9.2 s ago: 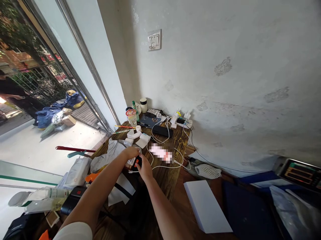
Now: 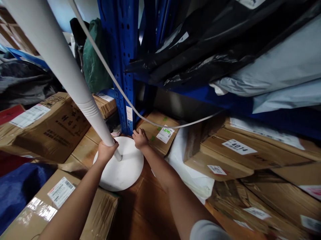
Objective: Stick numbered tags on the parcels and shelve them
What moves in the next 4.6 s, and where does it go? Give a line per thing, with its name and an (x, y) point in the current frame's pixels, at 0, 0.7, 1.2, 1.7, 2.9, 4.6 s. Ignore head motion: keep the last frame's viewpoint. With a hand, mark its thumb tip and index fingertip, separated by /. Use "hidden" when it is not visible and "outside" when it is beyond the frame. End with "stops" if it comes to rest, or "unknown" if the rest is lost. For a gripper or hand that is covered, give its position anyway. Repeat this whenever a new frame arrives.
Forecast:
white pedestal fan: (88, 107) (83, 114) (82, 92) (64, 72) (61, 100) (103, 101)
small cardboard box with green tape: (160, 132) (159, 132) (157, 137) (157, 137) (159, 133) (152, 138)
left hand: (118, 143)/(115, 142) (114, 145)/(112, 144) (113, 143)/(112, 142) (112, 143)/(109, 142) (139, 131)/(137, 128) (115, 151)/(110, 142)
right hand: (135, 140)/(133, 137) (136, 144)/(132, 135) (160, 183)/(156, 171) (165, 173)/(166, 162) (162, 150)/(167, 146) (131, 186)/(135, 176)

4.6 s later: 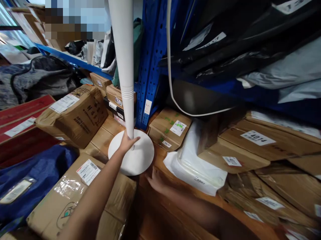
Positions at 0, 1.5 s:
white pedestal fan: (127, 93) (115, 125)
small cardboard box with green tape: (170, 129) (179, 127)
left hand: (136, 139)/(130, 132) (155, 127)/(150, 124)
right hand: (146, 173)/(149, 166) (174, 151)/(184, 139)

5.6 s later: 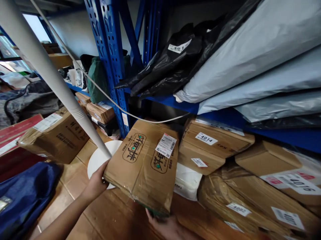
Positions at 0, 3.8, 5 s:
left hand: (106, 181)/(110, 160) (131, 105)/(131, 99) unknown
right hand: (158, 199)/(158, 197) (175, 179)/(167, 173) unknown

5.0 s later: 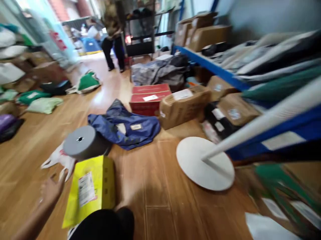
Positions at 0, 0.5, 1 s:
yellow box: (90, 189) (89, 188) (116, 164)
left hand: (72, 165)/(64, 164) (79, 188)/(89, 192) (104, 167)/(112, 175)

